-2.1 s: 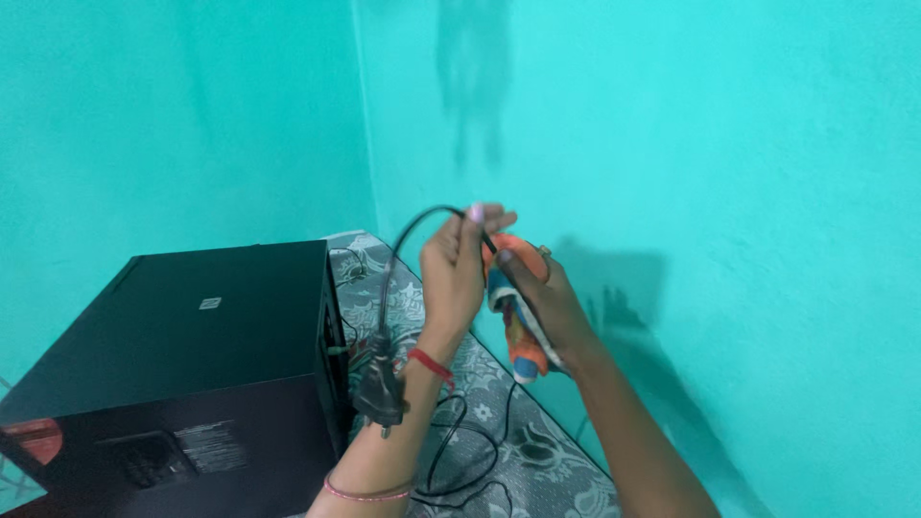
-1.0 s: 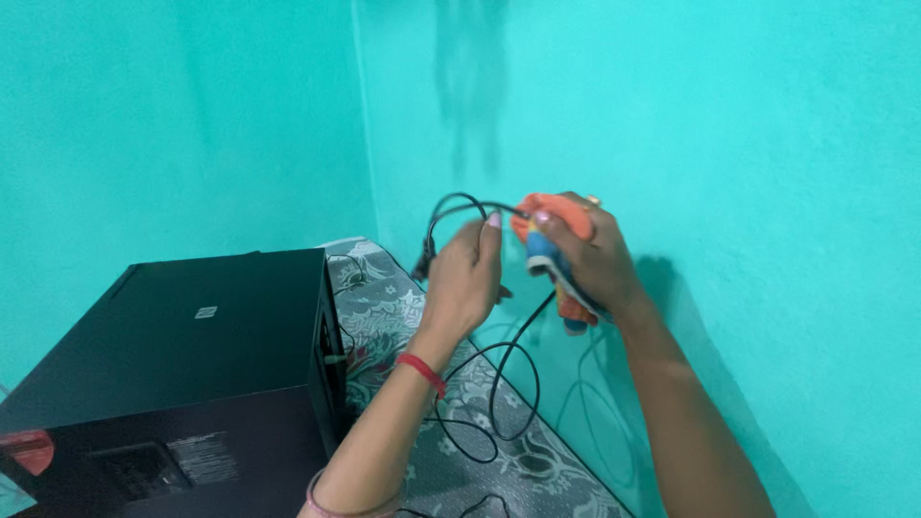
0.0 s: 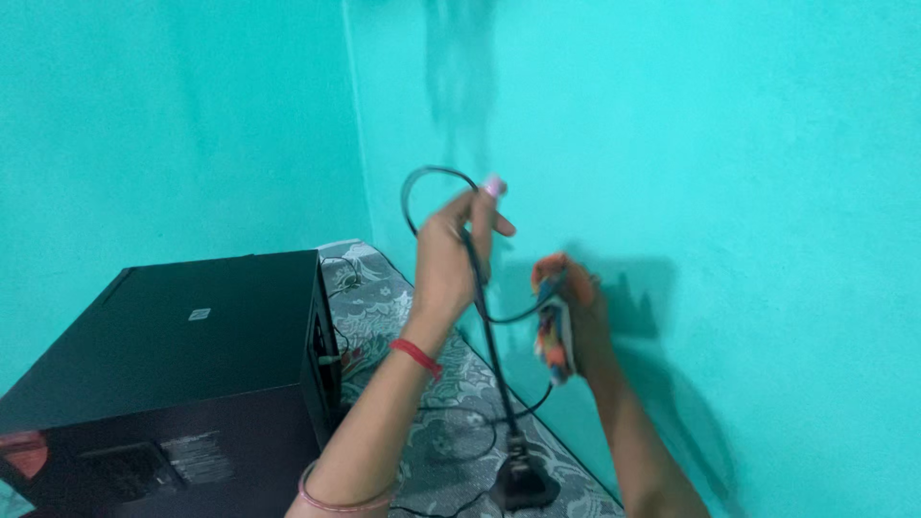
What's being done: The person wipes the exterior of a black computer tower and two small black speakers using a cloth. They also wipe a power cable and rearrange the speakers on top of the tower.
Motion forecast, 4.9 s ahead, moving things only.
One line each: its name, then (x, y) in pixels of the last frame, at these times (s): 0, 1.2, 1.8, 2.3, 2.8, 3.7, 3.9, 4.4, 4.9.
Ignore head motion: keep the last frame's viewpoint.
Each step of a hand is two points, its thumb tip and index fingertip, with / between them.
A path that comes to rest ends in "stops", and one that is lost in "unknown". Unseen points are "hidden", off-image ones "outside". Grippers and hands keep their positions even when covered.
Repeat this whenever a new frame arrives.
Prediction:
orange and blue striped cloth: (554, 314) (500, 280) (510, 300) (528, 300) (535, 285) (493, 326) (485, 349) (520, 292) (528, 232)
black power cable with plug: (466, 237) (447, 249) (440, 266) (433, 252) (448, 244) (416, 220) (398, 215) (396, 246) (476, 304)
left hand: (494, 188)/(503, 213) (472, 238)/(482, 243) (425, 225)/(455, 233) (470, 250)/(405, 207) (435, 220)/(462, 208) (419, 191)/(442, 172) (395, 185)/(414, 161) (406, 220)/(429, 198) (522, 306)/(533, 316)
right hand: (566, 268)/(542, 272) (501, 238)/(482, 229) (513, 251)/(495, 265) (518, 263)/(514, 249) (545, 226)/(529, 230) (477, 291)/(467, 258) (474, 307)/(458, 285) (521, 249)/(510, 250) (531, 180)/(522, 191)

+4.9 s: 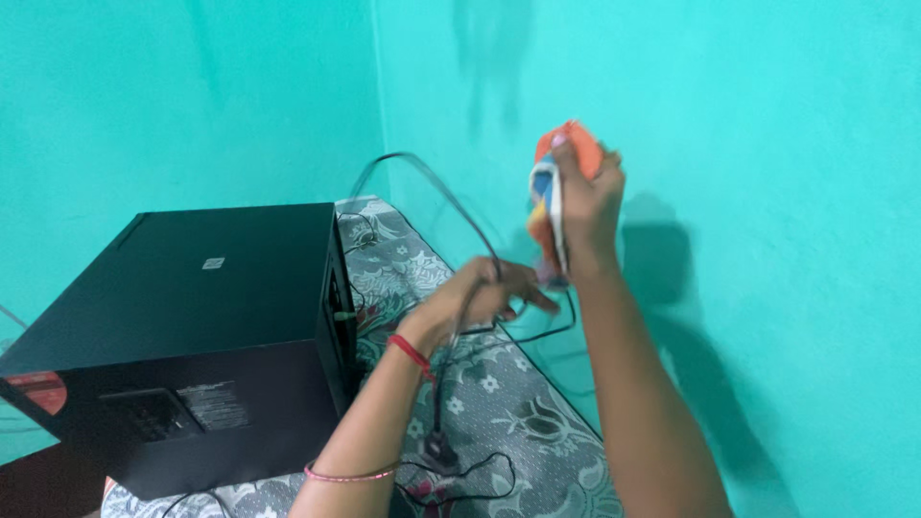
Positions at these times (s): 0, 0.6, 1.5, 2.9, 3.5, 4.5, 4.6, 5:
orange and blue striped cloth: (553, 194) (519, 316) (505, 262) (446, 375) (486, 399) (564, 373) (555, 379) (537, 331)
black power cable with plug: (492, 266) (413, 210) (453, 245) (420, 218) (445, 236) (519, 318) (511, 319) (509, 329)
left hand: (540, 271)/(550, 283) (410, 157)/(444, 156) (493, 216)/(489, 216) (426, 175)/(458, 188) (461, 206)/(483, 224) (531, 316)/(522, 326) (527, 323)/(515, 337) (515, 352)/(504, 356)
right hand: (562, 136)/(550, 149) (488, 305)/(512, 260) (489, 238)/(494, 223) (442, 321)/(450, 295) (469, 376)/(454, 358) (553, 344)/(560, 307) (537, 350)/(545, 314) (547, 343)/(541, 322)

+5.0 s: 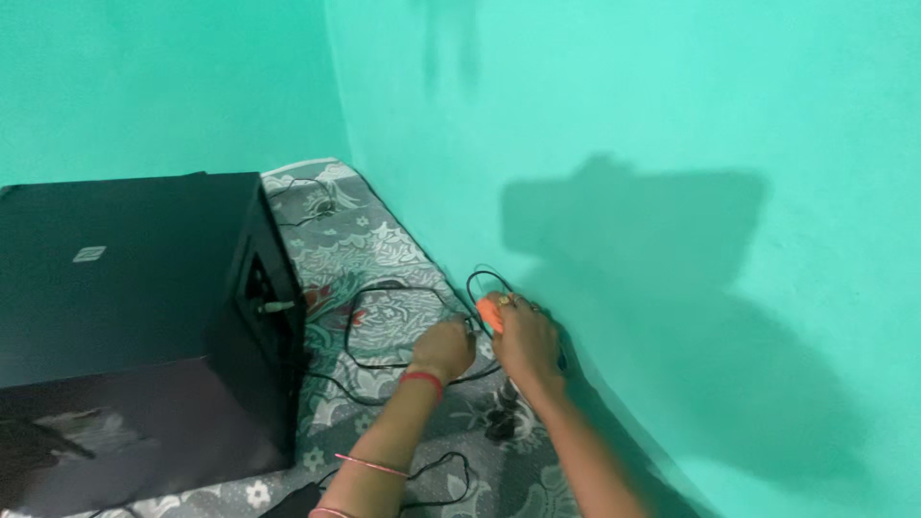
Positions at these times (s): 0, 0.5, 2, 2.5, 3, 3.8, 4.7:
orange and blue striped cloth: (492, 317) (484, 339) (304, 386) (355, 346) (413, 361) (411, 342) (299, 378)
black power cable with plug: (463, 314) (445, 322) (291, 392) stops
large black subwoofer tower: (137, 338) (137, 338) (183, 333) (216, 328) stops
left hand: (472, 337)/(461, 340) (441, 333)/(435, 287) outside outside (49, 335)/outside (210, 305)/(170, 267) (129, 352)/(119, 282)
right hand: (503, 330)/(496, 307) (488, 348)/(491, 323) (279, 345)/(285, 283) (327, 315)/(325, 255) (383, 354)/(382, 313) (394, 317)/(393, 301) (249, 313)/(271, 285)

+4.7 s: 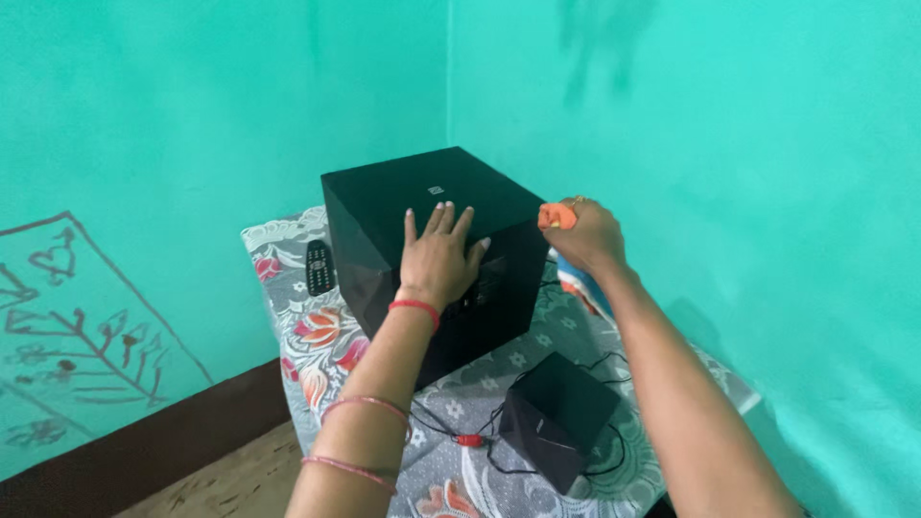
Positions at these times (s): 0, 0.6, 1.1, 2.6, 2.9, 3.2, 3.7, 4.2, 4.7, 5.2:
orange and blue striped cloth: (570, 266) (579, 307) (620, 377) (630, 265) (636, 286) (561, 308) (580, 343) (577, 334) (558, 332) (609, 439)
thin speaker wire with red plug: (469, 440) (469, 440) (469, 440) (607, 241) (571, 185) (568, 180) (539, 187) (532, 242) (508, 373) (517, 341)
left hand: (485, 243)/(468, 205) (520, 334)/(529, 293) (475, 448)/(492, 418) (613, 243)/(622, 249) (586, 203)/(598, 196) (595, 198)/(592, 177) (531, 163)/(557, 164) (532, 215)/(536, 211) (541, 352)/(545, 360) (515, 307)/(519, 326)
right hand: (544, 226)/(549, 212) (567, 295)/(561, 278) (613, 337)/(627, 321) (671, 212)/(670, 190) (683, 230)/(657, 224) (576, 250)/(579, 231) (581, 297)/(592, 270) (580, 284)/(584, 267) (553, 274)/(554, 266) (573, 396)/(598, 382)

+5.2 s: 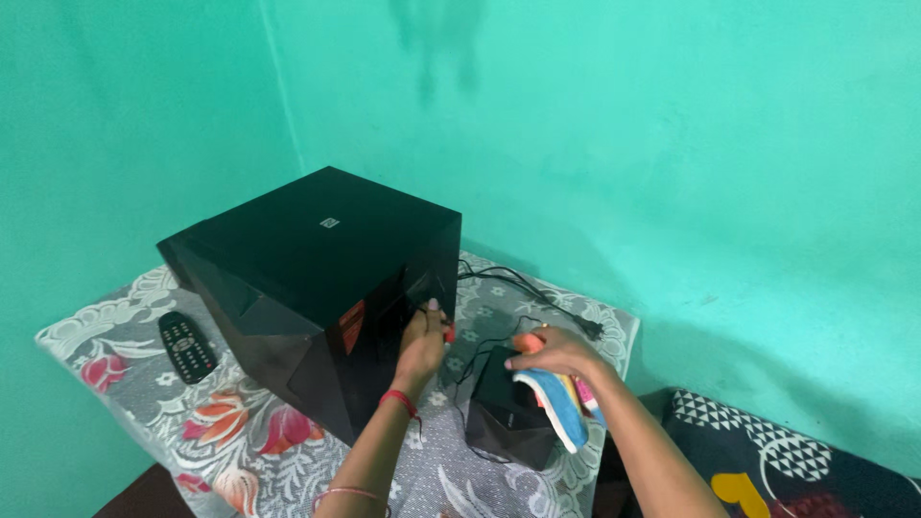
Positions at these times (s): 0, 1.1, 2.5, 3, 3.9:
orange and blue striped cloth: (554, 391) (535, 346) (533, 348) (475, 299) (451, 447)
thin speaker wire with red plug: (449, 335) (481, 180) (462, 260) (447, 273) (445, 248)
left hand: (434, 303)/(442, 320) (389, 168)/(446, 188) (426, 245)/(443, 249) (451, 265)/(475, 266) (414, 226)/(435, 238)
right hand: (513, 367)/(528, 345) (503, 335)/(498, 287) (514, 317)/(501, 273) (472, 270)/(485, 243) (433, 394)/(440, 365)

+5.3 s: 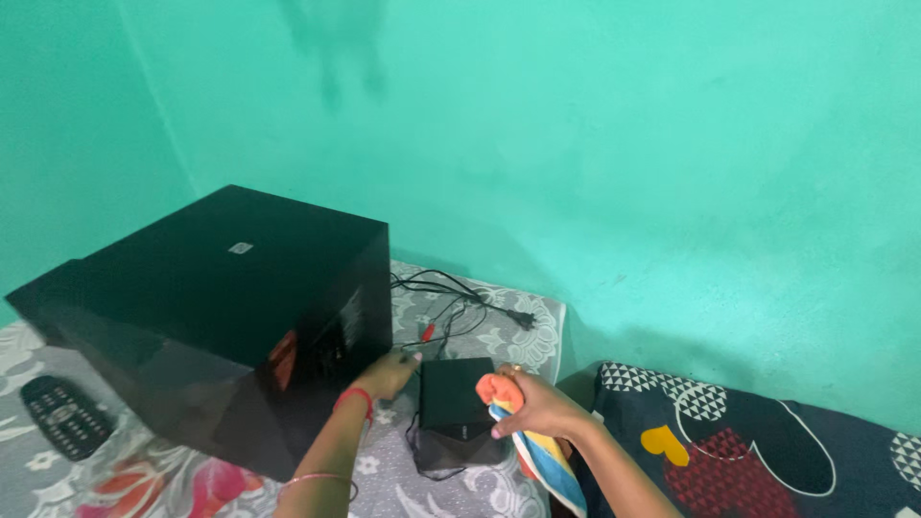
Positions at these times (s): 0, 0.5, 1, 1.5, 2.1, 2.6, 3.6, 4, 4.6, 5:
orange and blue striped cloth: (530, 437) (507, 476) (512, 409) (443, 278) (341, 271) (336, 275) (320, 307) (256, 350) (142, 424) (200, 397)
large black subwoofer tower: (230, 328) (230, 328) (230, 328) (230, 328) (230, 328) (230, 328) (230, 328) (230, 328) (237, 342) (248, 342)
small black speaker: (459, 413) (445, 429) (466, 331) (371, 187) (267, 191) (272, 198) (301, 200) stops
left hand: (423, 353)/(411, 356) (452, 458)/(417, 384) (467, 364)/(441, 287) (400, 215)/(381, 142) (290, 206)/(301, 159) (280, 207)/(296, 164) (256, 240)/(237, 201) (173, 263)/(166, 220) (71, 273)/(124, 253) (79, 279)/(124, 261)
right hand: (495, 433)/(494, 372) (482, 469)/(493, 404) (494, 376)/(523, 329) (420, 238)/(462, 187) (309, 233)/(355, 194) (305, 234)/(350, 203) (307, 267)/(325, 211) (224, 295)/(270, 248) (165, 364)/(202, 370) (227, 353)/(245, 355)

